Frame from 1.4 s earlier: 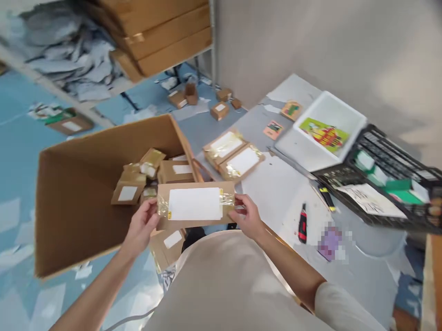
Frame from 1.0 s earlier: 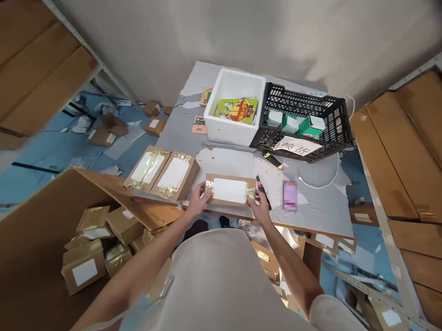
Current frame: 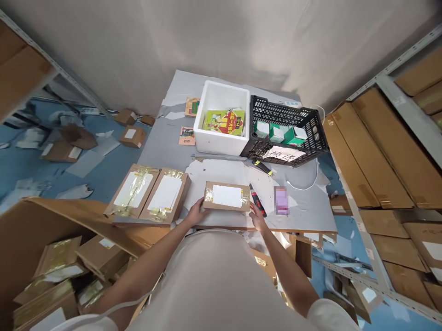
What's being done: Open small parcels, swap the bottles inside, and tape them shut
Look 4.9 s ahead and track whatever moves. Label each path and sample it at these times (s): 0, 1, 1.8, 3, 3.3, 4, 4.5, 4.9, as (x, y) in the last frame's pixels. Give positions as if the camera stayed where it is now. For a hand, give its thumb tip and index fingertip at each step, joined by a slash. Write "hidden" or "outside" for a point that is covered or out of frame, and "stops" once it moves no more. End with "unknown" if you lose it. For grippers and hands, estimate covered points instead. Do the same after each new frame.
red and black utility knife: (258, 201) (258, 201) (258, 201) (258, 201) (258, 201) (258, 201) (255, 195) (258, 192)
left hand: (211, 210)/(207, 196) (207, 210)/(205, 200) (207, 197)/(205, 204) (209, 193)/(207, 199) (204, 207)/(204, 201) (209, 198)/(207, 201) (210, 188)/(207, 195) (215, 198)/(209, 190)
right hand: (246, 209)/(245, 200) (244, 214)/(244, 201) (251, 198)/(245, 202) (245, 195)/(245, 203) (250, 207)/(247, 201) (249, 200)/(247, 203) (254, 198)/(255, 198) (261, 200)/(262, 192)

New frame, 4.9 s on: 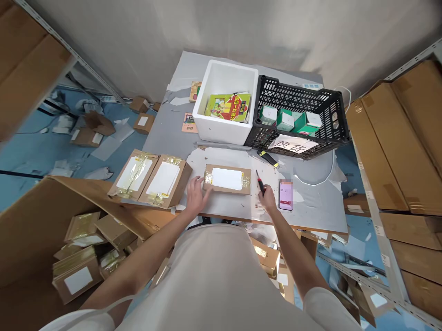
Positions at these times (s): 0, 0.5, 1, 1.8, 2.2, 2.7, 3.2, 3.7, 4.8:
red and black utility knife: (261, 185) (222, 178) (220, 176) (231, 177) (222, 177) (257, 182) (274, 189) (265, 190) (281, 209)
left hand: (211, 188)/(207, 179) (215, 193)/(223, 187) (215, 194)/(223, 187) (214, 193)/(223, 187) (214, 194)/(222, 187) (214, 193)/(222, 187) (222, 194)/(224, 183) (228, 195)/(226, 169) (229, 193)/(224, 166)
right hand: (263, 193)/(265, 185) (230, 183)/(218, 177) (232, 182)/(214, 178) (241, 184)/(223, 177) (233, 183)/(218, 176) (266, 186)/(247, 182) (276, 199)/(273, 186) (263, 199)/(261, 187) (274, 210)/(272, 199)

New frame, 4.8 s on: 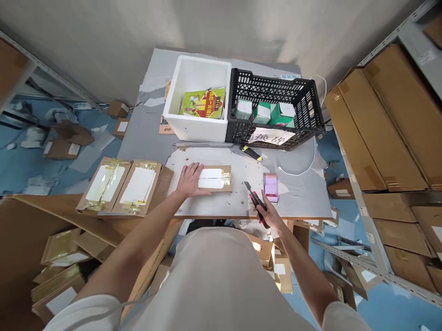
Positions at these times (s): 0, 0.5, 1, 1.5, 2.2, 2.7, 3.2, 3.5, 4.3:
red and black utility knife: (257, 204) (222, 182) (221, 213) (223, 185) (228, 199) (228, 193) (229, 209) (241, 213) (221, 202)
left hand: (210, 193)/(203, 166) (200, 191)/(199, 183) (203, 164)/(205, 154) (186, 183)/(183, 182) (203, 197)/(201, 166) (204, 193)/(201, 165) (204, 193)/(201, 165) (204, 192)/(200, 165) (201, 203)/(203, 187)
right hand: (255, 205)/(255, 194) (226, 180)/(226, 179) (227, 208)/(228, 206) (235, 182)/(237, 179) (235, 201)/(240, 186) (238, 200)/(238, 184) (237, 210)/(237, 194) (246, 213)/(251, 198) (228, 182)/(233, 168)

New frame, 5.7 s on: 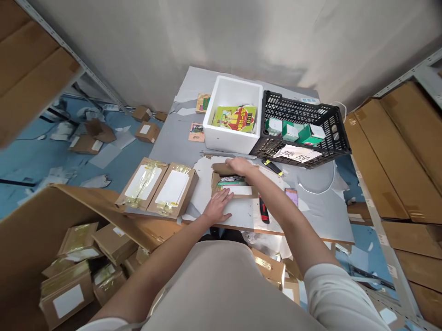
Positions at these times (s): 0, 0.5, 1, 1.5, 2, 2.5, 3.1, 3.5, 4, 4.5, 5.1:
small cardboard parcel with white labels: (233, 182) (235, 180) (236, 184) (236, 181) (235, 185) (235, 183) (235, 183) (238, 163) stops
green and white bottle box: (233, 181) (233, 181) (233, 181) (233, 181) (230, 188) (229, 185) (235, 182) (264, 200) (246, 204) (249, 204) (252, 204)
left hand: (230, 214)/(234, 194) (219, 202)/(223, 171) (214, 191)/(223, 171) (219, 188)/(223, 181) (220, 199)/(219, 170) (220, 200)/(218, 169) (220, 197)/(219, 168) (224, 172)/(226, 153) (243, 218)/(239, 184) (243, 216)/(237, 184) (243, 203)/(239, 186)
right hand: (228, 168)/(228, 167) (242, 190)/(237, 180) (243, 206)/(240, 198) (256, 191)/(254, 191) (236, 190)/(232, 187) (217, 194)/(211, 178) (240, 191)/(242, 180) (270, 212)/(277, 200) (244, 213)/(241, 199) (246, 207)/(238, 196) (251, 200)/(246, 190)

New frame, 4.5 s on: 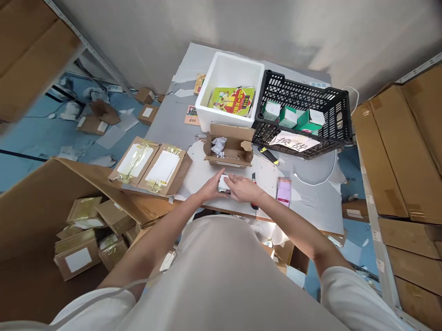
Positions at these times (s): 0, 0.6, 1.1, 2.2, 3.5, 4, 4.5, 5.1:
green and white bottle box: (227, 185) (227, 184) (225, 186) (224, 191) (226, 194) (227, 193) (226, 188) (226, 186)
left hand: (228, 199)/(225, 168) (228, 187)/(226, 170) (217, 191)/(225, 173) (225, 201)/(227, 178) (227, 203)/(229, 183) (227, 203)/(233, 183) (226, 200)/(225, 180) (227, 200)/(231, 191)
right hand: (231, 190)/(224, 179) (236, 185)/(232, 175) (232, 191)/(225, 181) (230, 197)/(224, 190) (232, 199)/(222, 193) (235, 199)/(225, 191) (235, 193)/(229, 184) (232, 193)/(234, 185)

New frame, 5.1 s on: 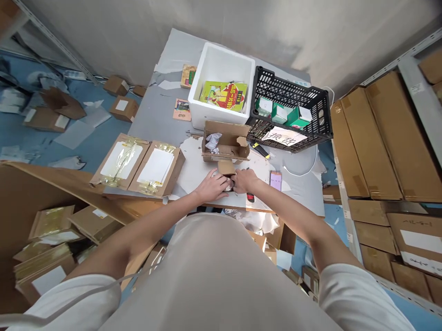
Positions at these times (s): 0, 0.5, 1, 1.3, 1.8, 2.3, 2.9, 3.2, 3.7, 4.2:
green and white bottle box: (227, 182) (228, 179) (232, 180) (233, 180) (225, 173) (231, 180) hidden hidden hidden hidden
pink bottle with silver lid: (229, 184) (229, 184) (233, 182) (235, 181) (249, 157) (258, 150) (262, 156) (258, 156) (256, 160) (254, 161)
left hand: (229, 196)/(232, 186) (227, 192)/(228, 184) (230, 195)/(226, 169) (229, 192)/(228, 173) (224, 190)/(208, 159) (232, 179)/(225, 157) (238, 185)/(227, 166) (223, 176)/(230, 171) (222, 183)/(224, 173) (229, 189)/(224, 173)
right hand: (233, 189)/(233, 181) (241, 186)/(238, 184) (236, 186)/(228, 178) (238, 185)/(230, 179) (257, 161)/(258, 139) (290, 130)/(280, 101) (293, 130)/(282, 115) (289, 136)/(282, 122) (288, 145)/(273, 121) (287, 141)/(279, 128)

